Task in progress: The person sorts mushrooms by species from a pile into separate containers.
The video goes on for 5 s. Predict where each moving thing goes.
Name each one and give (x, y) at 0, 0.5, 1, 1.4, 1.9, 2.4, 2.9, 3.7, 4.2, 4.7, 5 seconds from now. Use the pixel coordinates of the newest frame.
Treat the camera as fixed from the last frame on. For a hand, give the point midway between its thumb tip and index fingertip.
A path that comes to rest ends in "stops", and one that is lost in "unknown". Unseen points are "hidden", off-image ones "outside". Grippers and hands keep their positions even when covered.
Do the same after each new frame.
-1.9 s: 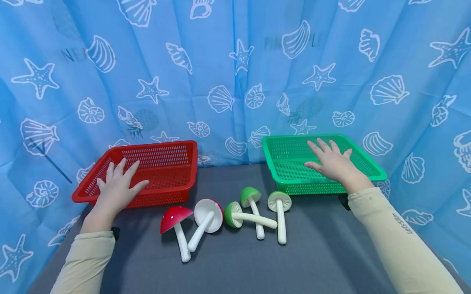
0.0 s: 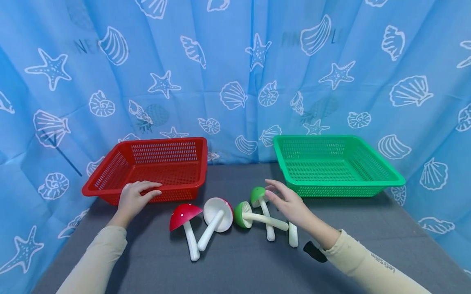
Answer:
red-capped toy mushroom: (216, 220) (216, 220) (216, 220) (216, 219) (217, 219) (220, 198) (213, 173) (194, 153) (183, 171) (165, 168) (165, 168)
right hand: (270, 187) (249, 199) (227, 220) (218, 222) (218, 220) (222, 200) (217, 175) (199, 157) (193, 157) (201, 163) (206, 168)

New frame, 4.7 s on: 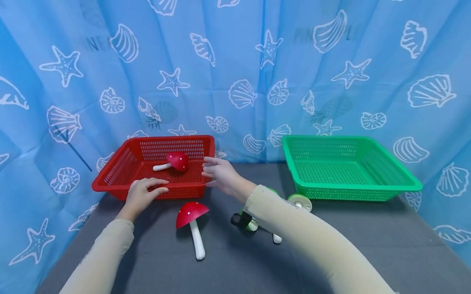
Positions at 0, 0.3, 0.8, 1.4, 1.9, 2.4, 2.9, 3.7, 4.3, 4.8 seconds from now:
red-capped toy mushroom: (194, 224) (194, 224) (194, 224) (194, 224) (194, 224) (194, 224) (194, 224) (191, 224) (200, 219) (203, 198)
right hand: (208, 162) (213, 167) (218, 177) (219, 192) (218, 206) (215, 217) (206, 224) (196, 229) (203, 222) (206, 202)

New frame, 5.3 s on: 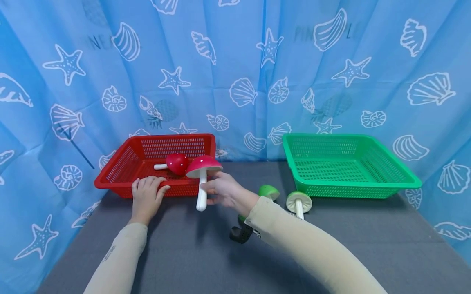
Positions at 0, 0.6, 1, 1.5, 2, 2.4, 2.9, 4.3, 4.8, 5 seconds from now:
red-capped toy mushroom: (203, 176) (201, 163) (198, 158) (189, 164) (185, 174) stops
left hand: (172, 183) (172, 183) (172, 183) (172, 183) (172, 184) (171, 184) (167, 177) (220, 199) (235, 203) (243, 207)
right hand: (206, 179) (203, 165) (200, 160) (198, 156) (212, 155) (227, 155) (247, 153) (319, 164) (330, 173) (334, 177)

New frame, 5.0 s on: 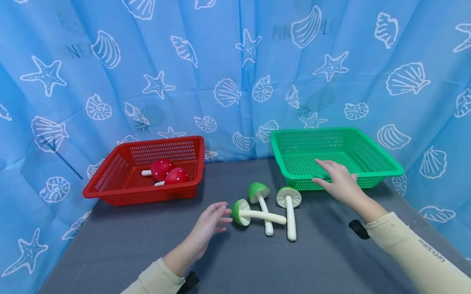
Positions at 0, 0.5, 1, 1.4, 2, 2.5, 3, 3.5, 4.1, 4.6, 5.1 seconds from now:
green-capped toy mushroom: (253, 214) (253, 214) (253, 214) (253, 214) (252, 212) (244, 206) (245, 192) (260, 178) (274, 160) (284, 152) (289, 148)
left hand: (231, 206) (247, 212) (256, 216) (261, 216) (260, 211) (250, 205) (252, 191) (266, 178) (281, 161) (291, 153) (295, 151)
right hand: (318, 170) (325, 177) stops

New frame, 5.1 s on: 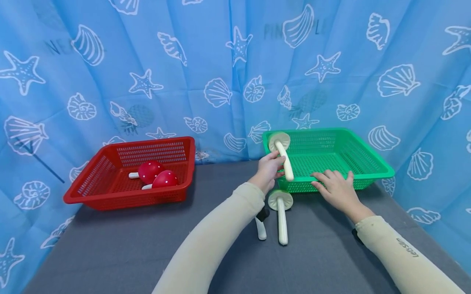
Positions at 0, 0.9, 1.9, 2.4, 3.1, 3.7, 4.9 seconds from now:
green-capped toy mushroom: (261, 226) (261, 226) (261, 226) (261, 226) (257, 204) (260, 193) (280, 165)
left hand: (287, 153) (278, 164) (255, 207) (257, 209) (262, 209) (264, 198) (284, 170)

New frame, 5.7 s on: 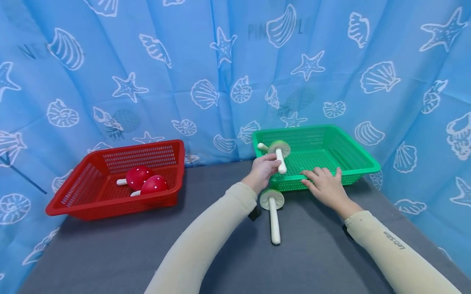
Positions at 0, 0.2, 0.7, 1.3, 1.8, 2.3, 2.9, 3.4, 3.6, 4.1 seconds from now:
green-capped toy mushroom: (280, 154) (281, 162) (291, 166) stops
green-capped toy mushroom: (273, 212) (273, 212) (273, 212) (273, 212) (273, 212) (273, 212) (276, 212) (271, 212) (267, 208) (257, 198)
left hand: (284, 157) (281, 158) (269, 166) (260, 194) (266, 205) (276, 213) (281, 217) (275, 217) (271, 213) (262, 203)

